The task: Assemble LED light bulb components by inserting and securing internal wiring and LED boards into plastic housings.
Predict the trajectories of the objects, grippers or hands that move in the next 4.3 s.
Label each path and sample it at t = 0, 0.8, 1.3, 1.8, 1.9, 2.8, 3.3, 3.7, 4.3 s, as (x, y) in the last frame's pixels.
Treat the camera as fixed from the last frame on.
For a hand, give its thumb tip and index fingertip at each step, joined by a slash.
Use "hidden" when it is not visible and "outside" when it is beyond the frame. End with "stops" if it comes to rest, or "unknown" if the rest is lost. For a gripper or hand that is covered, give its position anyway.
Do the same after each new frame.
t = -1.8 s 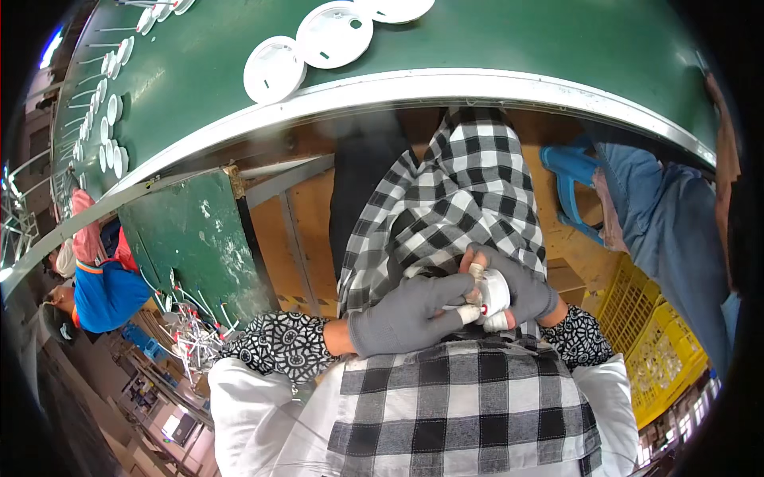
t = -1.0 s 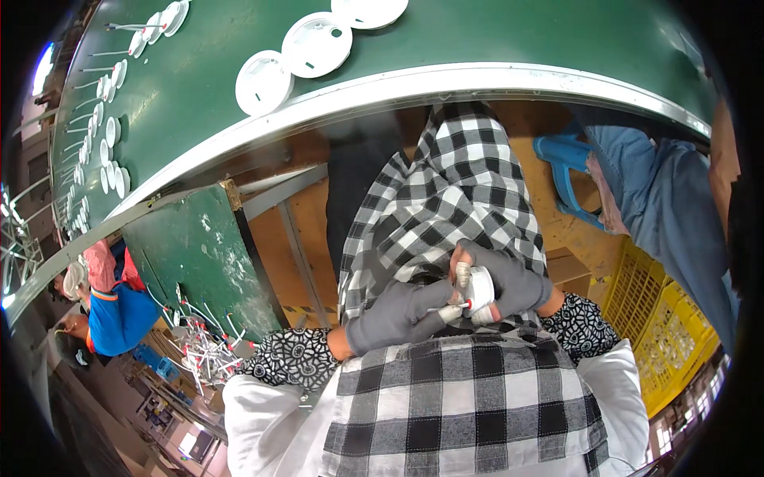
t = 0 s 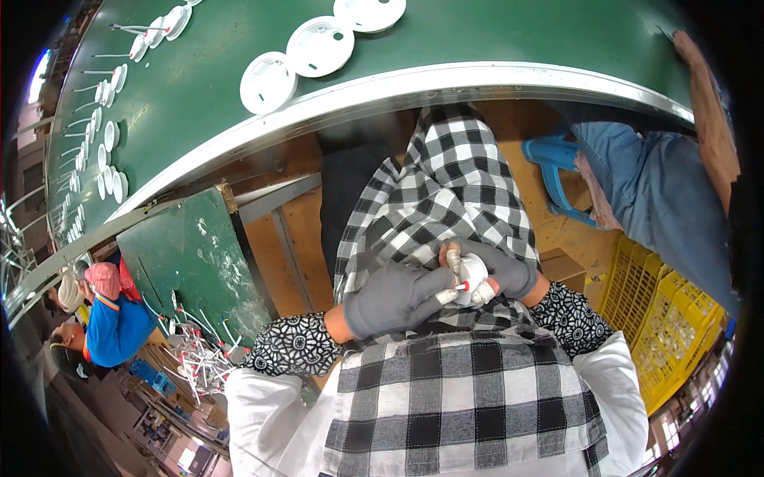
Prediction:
white lamp housing with wired LED board: (470, 279) (467, 284) (480, 256) (418, 237) (409, 240) (412, 258) (420, 276) (405, 262) (415, 260)
left hand: (447, 299)/(453, 281) (431, 305)/(443, 297) (454, 283)/(464, 228) (439, 293)/(421, 193) (429, 298)/(416, 194) (426, 315)/(411, 208) (412, 271)/(408, 240) (405, 254)/(418, 224) (442, 322)/(418, 225)
right hand: (485, 302)/(450, 270) (475, 305)/(446, 274) (496, 237)/(455, 247) (471, 218)/(453, 178) (466, 245)/(455, 186) (457, 289)/(447, 264) (438, 251)/(417, 233) (446, 280)/(439, 237) (413, 261)/(403, 241)

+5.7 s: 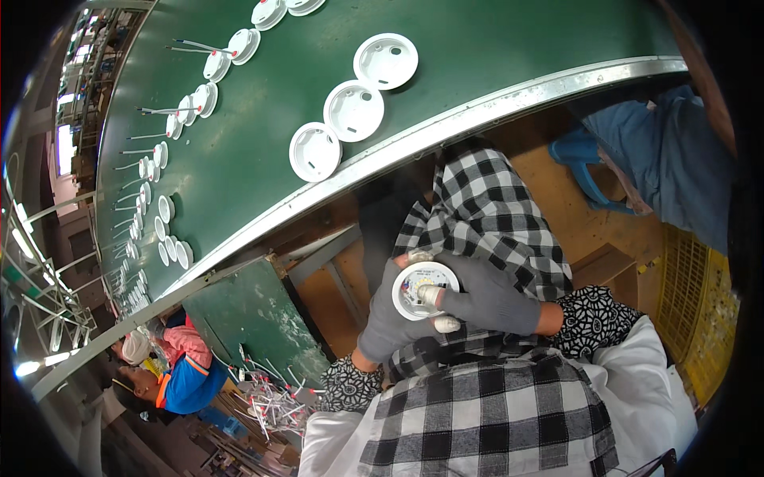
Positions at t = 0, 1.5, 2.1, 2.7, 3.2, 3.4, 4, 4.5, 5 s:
white lamp housing with wired LED board: (425, 291) (432, 285) (483, 7) outside stops
round white plastic lamp housing: (386, 62) (386, 62) (386, 62) (316, 104) (288, 135) stops
round white plastic lamp housing: (353, 111) (353, 111) (353, 111) (273, 138) (216, 187) stops
round white plastic lamp housing: (315, 151) (315, 151) (315, 151) (254, 190) (222, 224) stops
LED board with white cable: hidden hidden hidden hidden hidden (227, 348) (379, 210) (469, 219) (508, 202)
left hand: (455, 330)/(421, 257) (463, 315)/(423, 255) (406, 218)/(355, 184) (291, 157)/(241, 143) (258, 346)/(253, 348) (233, 347)/(232, 345) (369, 255)/(374, 240) (414, 292)/(423, 285) (394, 313)/(400, 297)
right hand: (433, 301)/(423, 265) (431, 282)/(421, 258) (521, 23)/outside (324, 95)/(319, 62) (324, 141)/(319, 133) (341, 181)/(333, 171) (379, 207)/(381, 213) (463, 223)/(458, 232) (504, 212)/(502, 218)

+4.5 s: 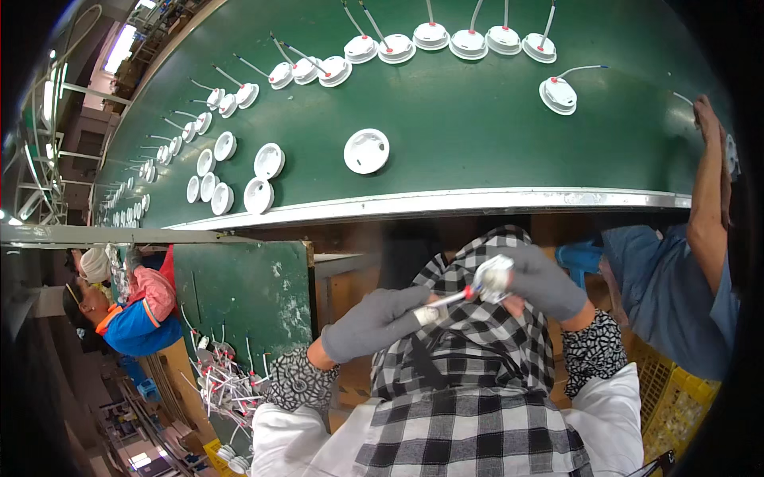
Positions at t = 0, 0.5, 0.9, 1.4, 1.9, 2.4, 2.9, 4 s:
round white plastic lamp housing: (366, 151) (366, 151) (367, 150) (486, 220) (479, 295) (397, 270) (418, 289) (426, 308)
LED board with white cable: (492, 277) (524, 274) (561, 225) (516, 236) (505, 243) (539, 307) (466, 309) (432, 314)
left hand: (429, 319)/(435, 317) (401, 333)/(410, 322) (349, 142)/(351, 126) (460, 223)/(457, 210) (479, 334)/(471, 259) (419, 295)/(373, 242) (426, 304)/(395, 262) (434, 329)/(405, 279)
right hand: (490, 277)/(479, 284) (520, 279)/(515, 284) (566, 222)/(554, 225) (495, 231)/(508, 221) (504, 247)/(490, 241) (525, 315)/(525, 302) (461, 326)/(470, 308) (424, 346)/(450, 271)

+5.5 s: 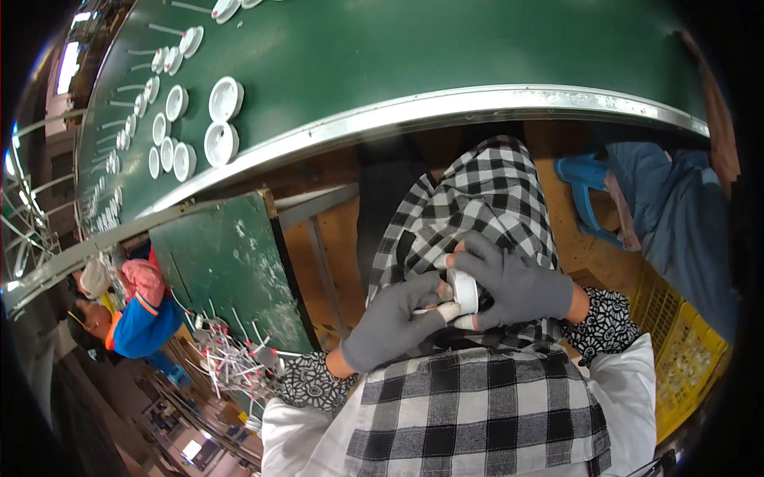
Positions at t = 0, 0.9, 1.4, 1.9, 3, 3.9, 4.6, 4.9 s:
round white plastic lamp housing: (463, 292) (462, 264) (448, 304) (447, 301) (451, 302) (441, 289) (459, 259) (493, 36)
LED board with white cable: hidden hidden (449, 304) (447, 301) (451, 302) (442, 289) (459, 258) hidden
left hand: (449, 308)/(452, 293) (467, 304)/(451, 252) (454, 356)/(451, 265) (457, 347)/(447, 265) (455, 337)/(457, 268) (462, 327)/(444, 256) (472, 301)/(442, 218) (349, 220)/(311, 194)
right hand: (472, 329)/(455, 259) (450, 293)/(455, 245) (487, 324)/(467, 317) (477, 326)/(469, 312) (457, 299)/(452, 294) (462, 302)/(448, 275) (475, 260)/(457, 237) (529, 44)/(509, 18)

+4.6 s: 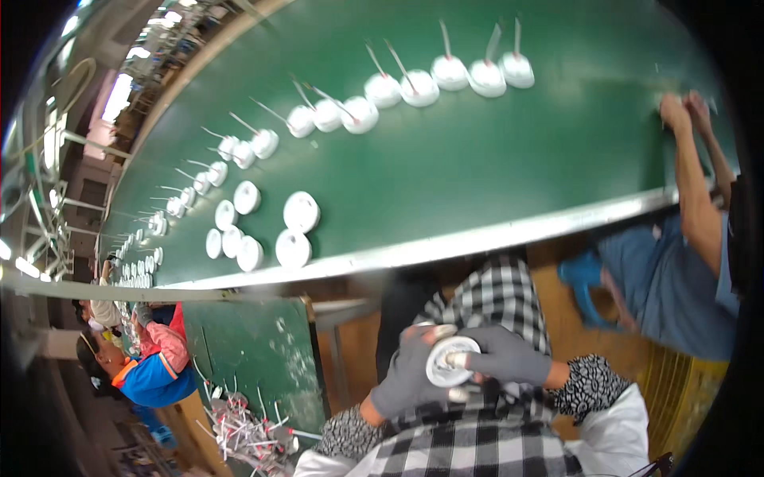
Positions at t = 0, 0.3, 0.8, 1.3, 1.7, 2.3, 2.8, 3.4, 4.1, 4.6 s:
round white plastic lamp housing: (452, 361) (484, 179) (496, 113) stops
round white plastic lamp housing: (301, 211) (301, 211) (301, 211) (301, 211) (301, 211) (301, 211) (301, 211) (301, 211) (322, 204) (483, 271)
LED board with white cable: (451, 360) hidden hidden hidden (327, 344) (477, 300) (499, 311) (476, 324) (518, 275) (511, 273)
left hand: (462, 393)/(438, 331) (368, 332)/(341, 310) (256, 379)/(240, 373) (237, 394)/(231, 392) (259, 363)/(261, 354) (386, 338)/(377, 325) (395, 358)/(392, 340) (434, 363)/(443, 376) (311, 200)/(314, 181) (462, 278)/(461, 247)
right hand: (462, 361)/(450, 345) (506, 186)/(490, 169) (498, 160)/(487, 133) (459, 254)/(445, 239) (394, 345)/(379, 333) (482, 294)/(475, 308) (491, 322)/(485, 321) (471, 329)/(467, 332) (515, 273)/(509, 280) (496, 286)/(501, 260)

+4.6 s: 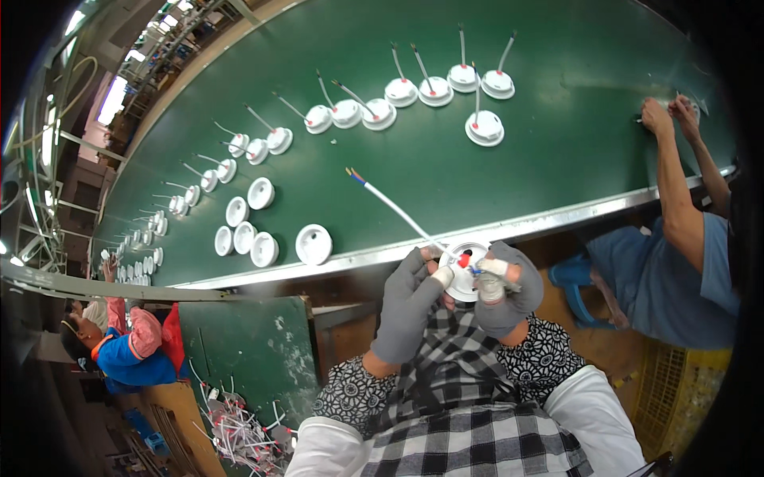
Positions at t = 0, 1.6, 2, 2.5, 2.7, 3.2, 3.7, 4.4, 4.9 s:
round white plastic lamp housing: (467, 271) (407, 337) (410, 345) (403, 348) (416, 355) (416, 365) (416, 371) (451, 379) (458, 384)
LED board with white cable: (491, 272) (442, 341) (421, 358) (407, 360) (425, 362) (426, 371) (426, 376) (462, 376) (465, 380)
left hand: (448, 278)/(448, 250) (420, 349)/(385, 321) (419, 357)/(387, 327) (412, 358)/(382, 327) (429, 371)/(399, 327) (397, 372)/(404, 356) (402, 379)/(412, 365) (429, 391)/(434, 381) (434, 396)/(441, 390)
right hand: (477, 284)/(482, 261) (445, 359)/(447, 341) (425, 377)/(424, 350) (417, 379)/(427, 322) (415, 383)/(424, 317) (415, 395)/(429, 327) (418, 401)/(429, 335) (455, 404)/(437, 357) (459, 407)/(441, 370)

